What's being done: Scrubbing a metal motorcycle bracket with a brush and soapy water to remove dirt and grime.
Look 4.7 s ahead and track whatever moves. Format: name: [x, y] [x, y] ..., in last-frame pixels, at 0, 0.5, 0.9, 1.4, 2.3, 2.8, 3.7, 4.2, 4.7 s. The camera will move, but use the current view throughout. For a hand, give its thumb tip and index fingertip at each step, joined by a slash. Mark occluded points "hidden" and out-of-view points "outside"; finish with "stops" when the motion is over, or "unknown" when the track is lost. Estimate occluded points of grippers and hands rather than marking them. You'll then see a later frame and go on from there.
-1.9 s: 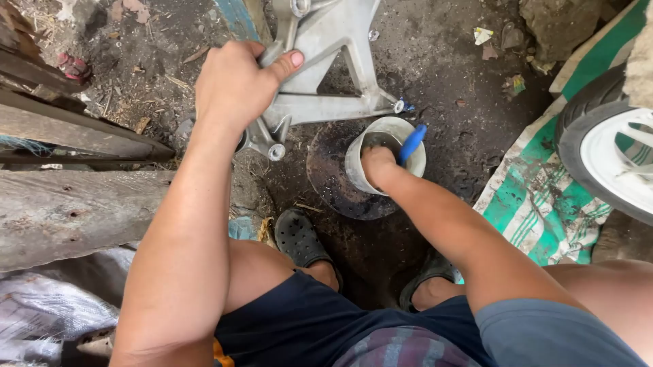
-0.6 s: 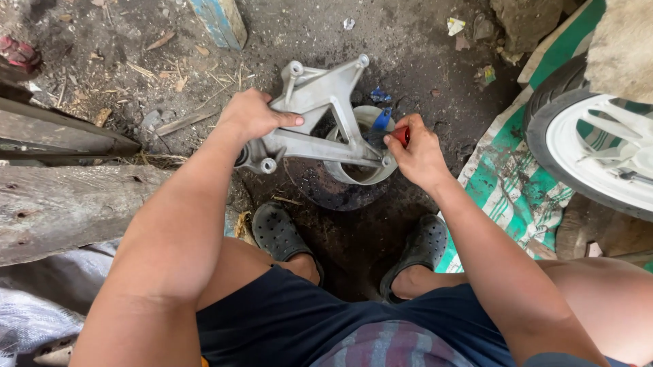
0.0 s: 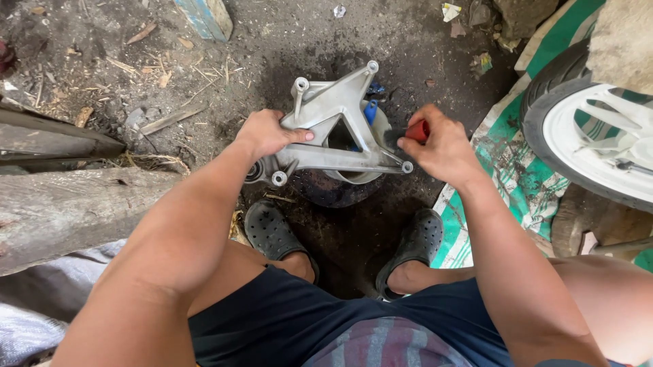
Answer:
red-handled brush with black bristles: [411, 134] [369, 136] [406, 150] [402, 154] [409, 160] [410, 158] stops
left hand: [315, 140]/[289, 132] [335, 164]/[299, 111] [337, 164]/[300, 111] [340, 162]/[300, 112] [338, 159]/[299, 110] [339, 161]/[299, 111] [337, 162]/[297, 114] [341, 162]/[299, 116] [343, 161]/[301, 113]
right hand: [403, 145]/[410, 128] [365, 143]/[376, 132] [403, 157]/[410, 141] [404, 165]/[404, 152] [413, 166]/[407, 164] [414, 166]/[409, 158] [416, 166]/[413, 153] [422, 166]/[418, 155] [416, 166]/[412, 154]

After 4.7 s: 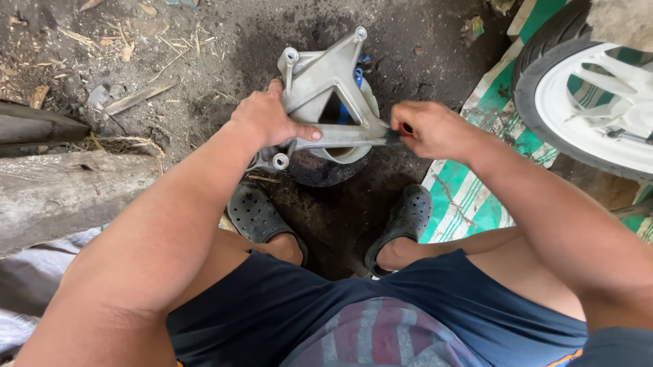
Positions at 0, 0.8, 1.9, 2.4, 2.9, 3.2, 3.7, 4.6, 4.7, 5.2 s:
red-handled brush with black bristles: [401, 131] [395, 131] [368, 82] [384, 132] [397, 124] [406, 124] [394, 124] [447, 135] [425, 142] [389, 155]
right hand: [403, 142]/[398, 129] [391, 143]/[382, 132] [388, 88]/[394, 94] [383, 141]/[381, 125] [398, 137]/[398, 121] [408, 138]/[404, 123] [398, 139]/[394, 124] [438, 138]/[455, 132] [417, 153]/[434, 147] [383, 165]/[392, 152]

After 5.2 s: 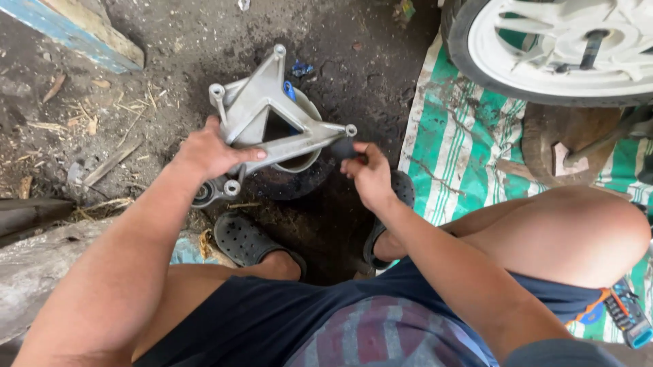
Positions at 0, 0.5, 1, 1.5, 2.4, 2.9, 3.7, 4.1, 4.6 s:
red-handled brush with black bristles: [349, 152] [361, 140] [356, 138] hidden hidden [343, 108] hidden hidden [338, 118]
left hand: [268, 158]/[221, 133] [263, 155]/[218, 130] [265, 154]/[218, 130] [271, 156]/[220, 128] [277, 155]/[227, 123] [280, 154]/[228, 125] [282, 155]/[229, 123] [282, 155]/[230, 123] [248, 119]/[232, 128]
right hand: [345, 162]/[352, 148] [356, 150]/[365, 135] [351, 149]/[362, 131] [333, 137]/[327, 144] [351, 128]/[348, 125] [340, 121]/[345, 107] [334, 133]/[332, 132] [341, 127]/[338, 119] [339, 129]/[341, 120]

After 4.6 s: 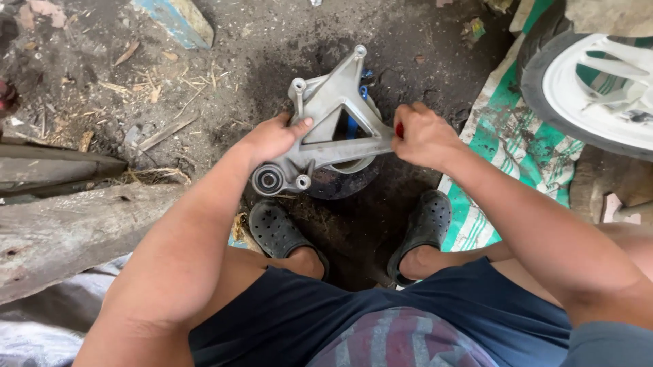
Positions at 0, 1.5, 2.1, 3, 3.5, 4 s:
silver metal motorcycle bracket: [329, 119] [337, 105] [336, 103] [335, 98] [338, 96] [340, 100]
red-handled brush with black bristles: [399, 129] [310, 148] [310, 156] [301, 155] [306, 145] [307, 157]
left hand: [314, 116]/[291, 121] [303, 131]/[302, 130] [301, 129]/[302, 130] [303, 126]/[301, 123] [299, 127]/[301, 132] [302, 128]/[303, 131]
right hand: [398, 141]/[401, 132] [305, 159]/[305, 145] [309, 162]/[305, 151] [304, 164]/[296, 156] [305, 155]/[302, 144] [308, 166]/[303, 158]

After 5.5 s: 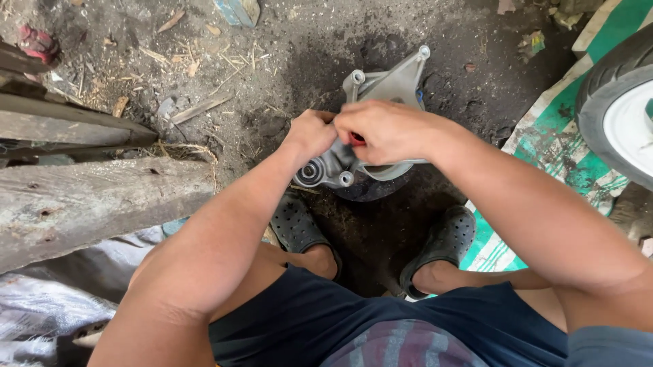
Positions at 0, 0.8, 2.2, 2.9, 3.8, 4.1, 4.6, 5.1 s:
silver metal motorcycle bracket: [383, 96] [384, 112] [400, 74] [398, 90] [407, 90] [414, 96] [410, 90] [409, 86]
red-handled brush with black bristles: [354, 141] [447, 120] [438, 141] [420, 133] [423, 125] [402, 139] [408, 134] [411, 139]
left hand: [345, 124]/[342, 130] [360, 116]/[339, 134] [391, 105]/[367, 110] [387, 112]/[372, 117] [398, 118]/[383, 120] [406, 125]/[387, 126] [405, 120]/[385, 124] [400, 117]/[383, 121]
right hand: [359, 153]/[349, 150] [444, 130]/[440, 114] [437, 157]/[437, 134] [416, 143]/[419, 123] [411, 126]/[421, 118] [396, 148]/[402, 131] [404, 145]/[407, 113] [409, 151]/[407, 135]

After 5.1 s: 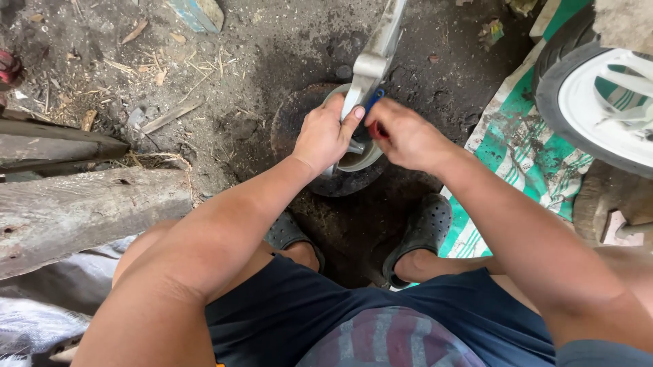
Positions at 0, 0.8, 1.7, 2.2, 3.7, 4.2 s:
silver metal motorcycle bracket: [366, 79] [320, 48] [331, 57] [350, 52] [316, 85] [310, 97]
red-handled brush with black bristles: [374, 131] [331, 140] [349, 154] stops
left hand: [360, 108]/[346, 114] [319, 87]/[296, 93] [328, 88]/[310, 96] [345, 88]/[329, 91] [308, 110]/[286, 125] [309, 124]/[284, 123]
right hand: [374, 142]/[369, 127] [324, 149]/[334, 145] [343, 84]/[343, 94] [377, 128]/[372, 133] [401, 100]/[389, 95] [363, 152]/[356, 153]

